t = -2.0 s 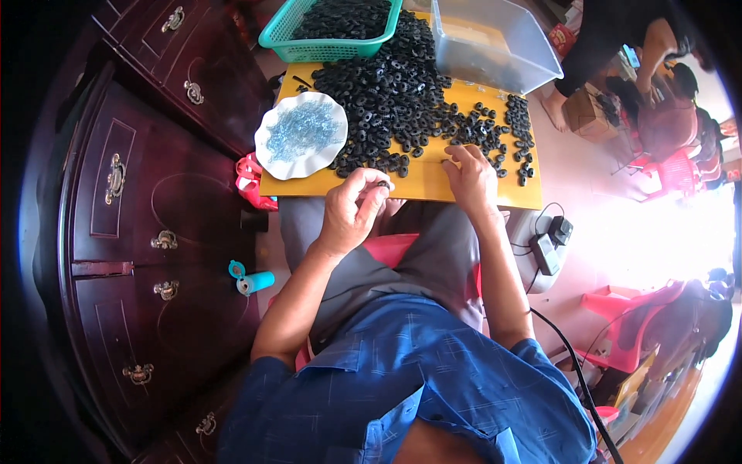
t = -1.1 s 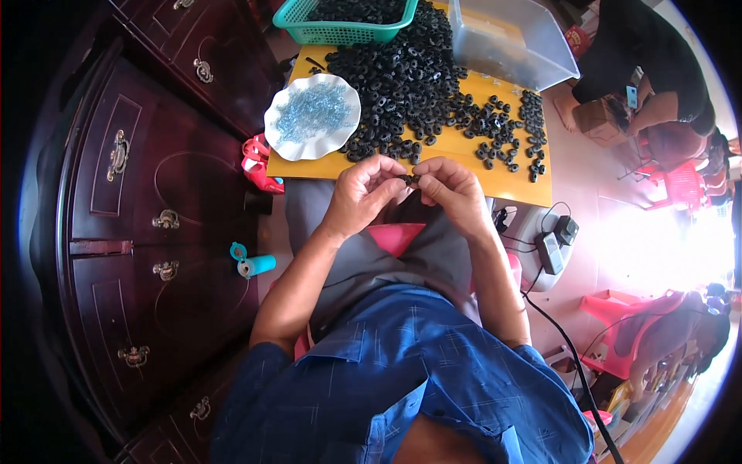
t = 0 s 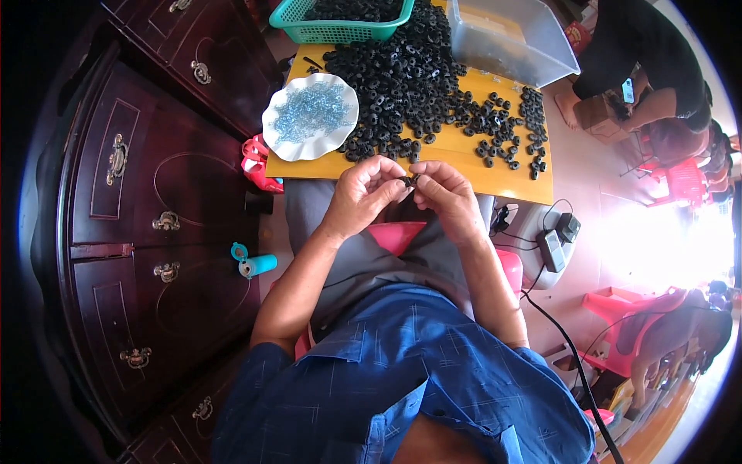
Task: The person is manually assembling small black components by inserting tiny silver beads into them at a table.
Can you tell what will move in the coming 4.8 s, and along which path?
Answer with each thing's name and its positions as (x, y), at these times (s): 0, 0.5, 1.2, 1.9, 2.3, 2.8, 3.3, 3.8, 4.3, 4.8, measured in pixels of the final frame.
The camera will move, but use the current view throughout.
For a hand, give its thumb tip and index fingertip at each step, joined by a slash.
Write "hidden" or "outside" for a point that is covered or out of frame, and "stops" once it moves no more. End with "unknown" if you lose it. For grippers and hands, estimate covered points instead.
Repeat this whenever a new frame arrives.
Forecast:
small black plastic wheel: (414, 180) (411, 183) (406, 195) (406, 189) (402, 173) hidden hidden hidden hidden hidden
left hand: (401, 182)/(401, 177) (399, 183)/(399, 179) (398, 191)/(397, 186) (408, 200)/(412, 175) (403, 182)/(406, 162) (372, 193)/(384, 180) (435, 117)/(445, 103) (450, 137)/(452, 129) (452, 158)/(457, 152) (319, 141)/(319, 131)
right hand: (423, 177)/(416, 171) (417, 184)/(414, 178) (408, 194)/(408, 191) (414, 185)/(402, 189) (418, 177)/(405, 181) (439, 170)/(429, 171) (432, 174)/(426, 175) (443, 162)/(438, 168) (460, 153)/(448, 159) (446, 163)/(438, 164)

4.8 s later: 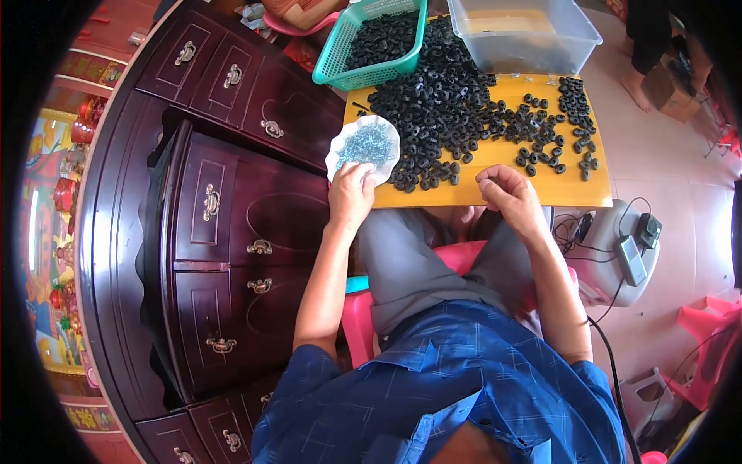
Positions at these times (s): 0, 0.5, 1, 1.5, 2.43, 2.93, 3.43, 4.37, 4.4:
small black plastic wheel: hidden (487, 183) (485, 185) (477, 185) (467, 186) (469, 192) (474, 190) stops
tiny silver pin: hidden hidden hidden (450, 185) (465, 186) hidden hidden hidden hidden
left hand: (374, 176)/(373, 167) (376, 173)/(374, 169) (385, 182)/(383, 177) (444, 190)/(444, 183) (461, 189)/(463, 186) (469, 189)/(467, 174) (491, 148)/(488, 140) (484, 149)/(482, 146) (481, 149)/(479, 147)
right hand: (483, 180)/(478, 182) (481, 188)/(479, 180) (480, 190)/(479, 182) (477, 190)/(470, 178) (469, 188)/(466, 183) (475, 194)/(461, 191) (482, 190)/(471, 191) (478, 186)/(467, 186) (479, 185)/(468, 185)

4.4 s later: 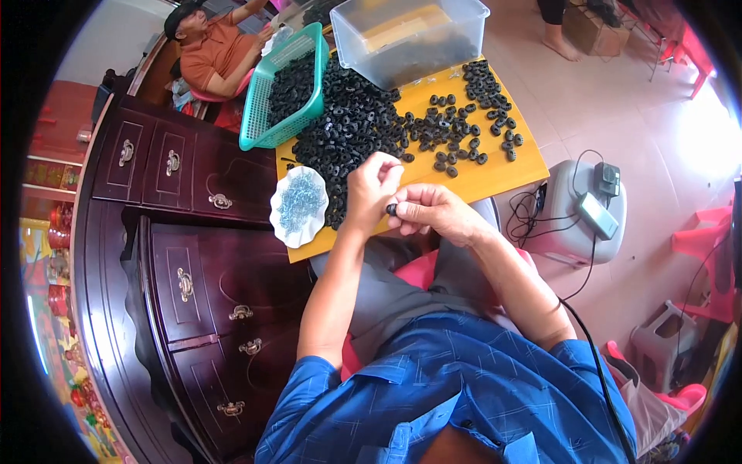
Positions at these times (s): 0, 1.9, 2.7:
left hand: (396, 169)/(394, 167) (394, 208)/(386, 182) (398, 209)/(394, 188)
right hand: (395, 208)/(386, 211) (401, 194)/(395, 197) (403, 195)/(399, 199)

